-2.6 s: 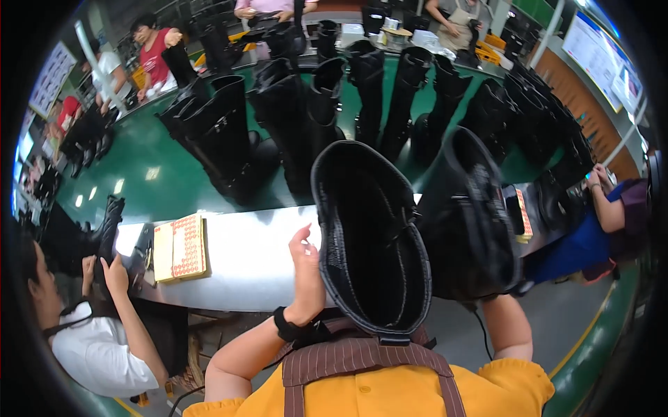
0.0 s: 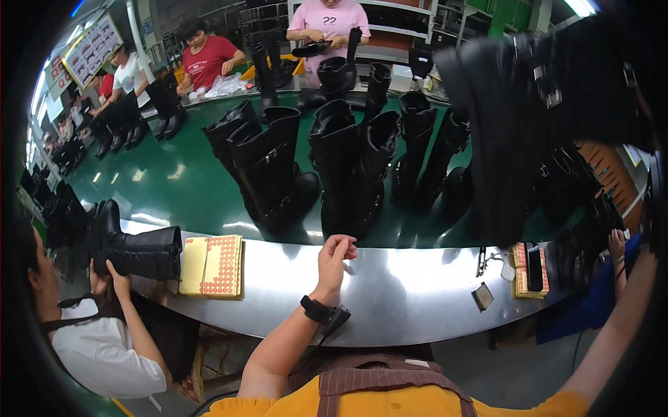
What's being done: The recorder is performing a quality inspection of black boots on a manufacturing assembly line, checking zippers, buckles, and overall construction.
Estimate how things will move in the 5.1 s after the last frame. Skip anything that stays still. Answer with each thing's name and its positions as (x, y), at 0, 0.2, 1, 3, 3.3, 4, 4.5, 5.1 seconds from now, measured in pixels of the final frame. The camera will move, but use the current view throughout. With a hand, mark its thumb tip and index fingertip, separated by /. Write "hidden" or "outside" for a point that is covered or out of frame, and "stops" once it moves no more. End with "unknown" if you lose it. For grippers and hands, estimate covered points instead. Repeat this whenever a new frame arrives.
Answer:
tall black quilted boot: (334, 81) (334, 81) (334, 81) hidden hidden (365, 254) (325, 255) (318, 286)
tall black quilted boot: hidden hidden hidden hidden hidden (460, 274) (456, 270) (457, 294)
left hand: (344, 239)/(352, 239) (340, 244)/(347, 244) (334, 261)/(339, 257) (350, 251)/(353, 249) (345, 271)/(344, 247) (377, 318)/(376, 294) (374, 325)/(359, 303) (354, 316)/(363, 300)

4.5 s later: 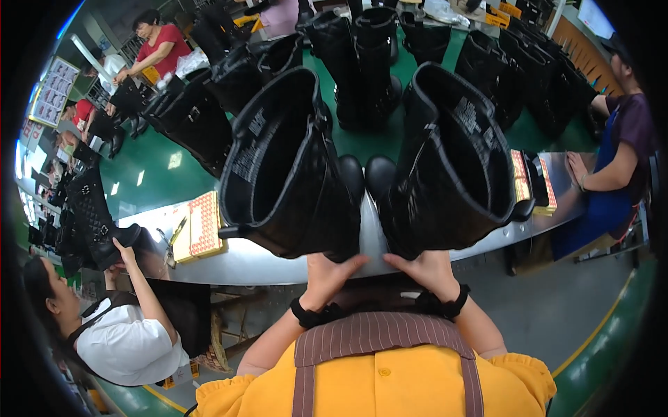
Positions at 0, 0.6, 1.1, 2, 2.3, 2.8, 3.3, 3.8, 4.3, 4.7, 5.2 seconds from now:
tall black quilted boot: (297, 182) (292, 214) (300, 219) (440, 230) (463, 250) (348, 124) (354, 130) (341, 138) (336, 140) (343, 146) (327, 146)
tall black quilted boot: (444, 177) (447, 203) (455, 211) (530, 249) (431, 166) (427, 116) (428, 127) (402, 143) (405, 147) (408, 150) (396, 149)
small brown rubber cleaning block: (485, 209) (485, 209) (485, 209) (485, 209) (485, 209) (485, 209) (485, 209) (485, 209) (484, 202) (447, 222) (457, 219)
left hand: (361, 250)/(342, 228) (330, 240)/(342, 222) (336, 248)/(351, 229) (364, 232)/(350, 193) (352, 204)/(370, 188) (323, 209)/(358, 196) (324, 212)/(354, 198) (327, 213)/(381, 205) (330, 210)/(376, 199) stops
right hand: (392, 256)/(402, 226) (418, 244)/(406, 224) (421, 251)/(407, 230) (444, 183)/(416, 183) (454, 195)/(426, 193) (466, 206)/(438, 198) (466, 210)/(441, 202) (427, 211)/(417, 206) (471, 203)/(484, 195) (430, 223)/(440, 210) (428, 219)/(430, 206)

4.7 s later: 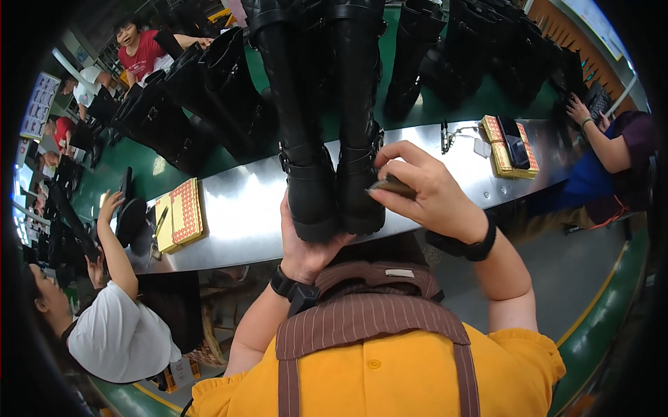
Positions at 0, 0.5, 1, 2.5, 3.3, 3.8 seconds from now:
tall black quilted boot: (296, 125) (281, 126) (276, 124) (271, 128) (267, 134) (270, 135)
tall black quilted boot: (357, 120) (345, 121) (335, 117) (335, 120) (328, 125) (336, 118)
small brown rubber cleaning block: (395, 188) (406, 183) (374, 166) (376, 176) (385, 178) (436, 179)
left hand: (288, 185)/(332, 171) (284, 186)/(329, 174) (280, 183)/(327, 171) (279, 185)/(323, 173) (276, 199)/(315, 185) (278, 205)/(314, 192)
right hand: (377, 191)/(387, 176) (375, 186)/(377, 174) (365, 167)/(369, 156) (359, 182)/(377, 168) (380, 167)/(392, 162) (422, 170)/(428, 144)

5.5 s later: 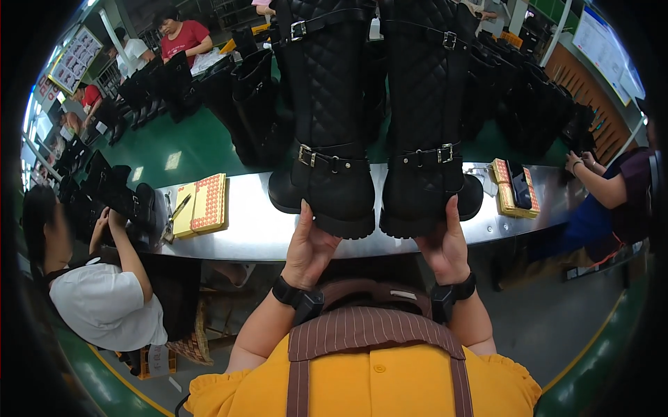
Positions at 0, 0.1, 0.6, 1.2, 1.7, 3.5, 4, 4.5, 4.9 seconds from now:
tall black quilted boot: (327, 120) (332, 121) (331, 116) (349, 139) (400, 183) (400, 41) (351, 16) stops
tall black quilted boot: (424, 120) (422, 120) (419, 118) (410, 138) (463, 191) (411, 35) (369, 13) stops
tall black quilted boot: hidden hidden hidden (268, 34) (268, 34) (268, 34) (268, 34) (268, 34) (260, 53)
left hand: (301, 202)/(323, 189) (304, 202)/(325, 189) (307, 205)/(326, 190) (311, 210)/(349, 197) (341, 218)/(366, 217) (292, 131)/(279, 122) (306, 122)/(289, 112) (307, 123)/(302, 115) (304, 119)/(296, 113)
right hand: (456, 197)/(423, 188) (454, 196)/(423, 189) (445, 200)/(419, 192) (417, 219)/(394, 208) (491, 178)/(516, 79) (411, 15)/(421, 16) (337, 2)/outside (261, 42)/(224, 29) (266, 47)/(252, 41)

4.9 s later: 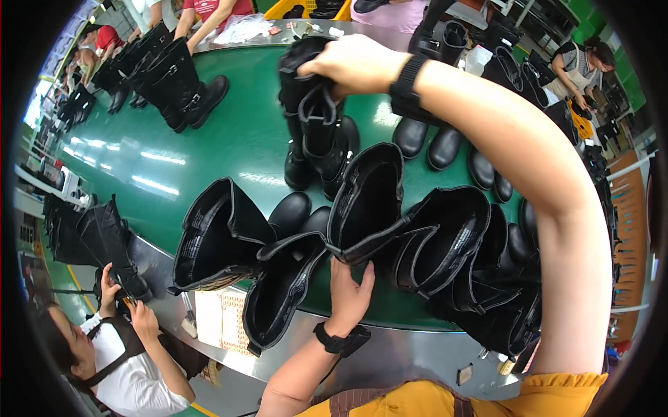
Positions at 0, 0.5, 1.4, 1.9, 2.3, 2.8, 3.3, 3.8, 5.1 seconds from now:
tall black quilted boot: (299, 120) (341, 242) outside (398, 356) (353, 352) (349, 377) (359, 378) (323, 377) (436, 413)
tall black quilted boot: (327, 133) (376, 275) outside (448, 374) (489, 355) (466, 381) (457, 377) (454, 393) (452, 344)
left hand: (370, 267)/(360, 249) (364, 270)/(337, 242) (382, 404)/(377, 391) (398, 381)/(380, 369) (380, 385)/(376, 368) (379, 395)/(387, 383) (366, 399)/(382, 391) (346, 388)/(363, 370) (372, 385)/(385, 359)

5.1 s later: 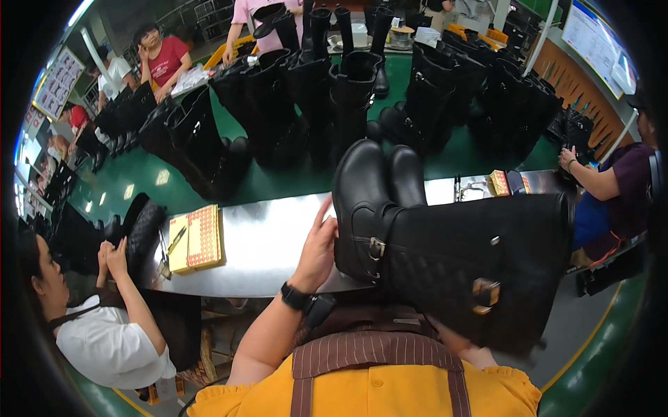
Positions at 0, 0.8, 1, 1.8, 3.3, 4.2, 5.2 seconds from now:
tall black quilted boot: (449, 261) (336, 156) (331, 158) (337, 153) (394, 240) (536, 215) (407, 22)
tall black quilted boot: (409, 182) (411, 152) (405, 156) (409, 151) (445, 250) (535, 154) (419, 27)
left hand: (333, 223)/(340, 204) (305, 234)/(332, 222) (304, 235)/(329, 223) (314, 235)/(329, 220) (369, 258)/(389, 266) (367, 243)/(387, 249) (352, 225)/(371, 240)
right hand: (422, 230)/(400, 220) (441, 230)/(415, 224) (437, 229)/(413, 226) (434, 231)/(412, 225) (479, 250)/(425, 132) (609, 173)/(609, 148) (424, 1)/(440, 4)

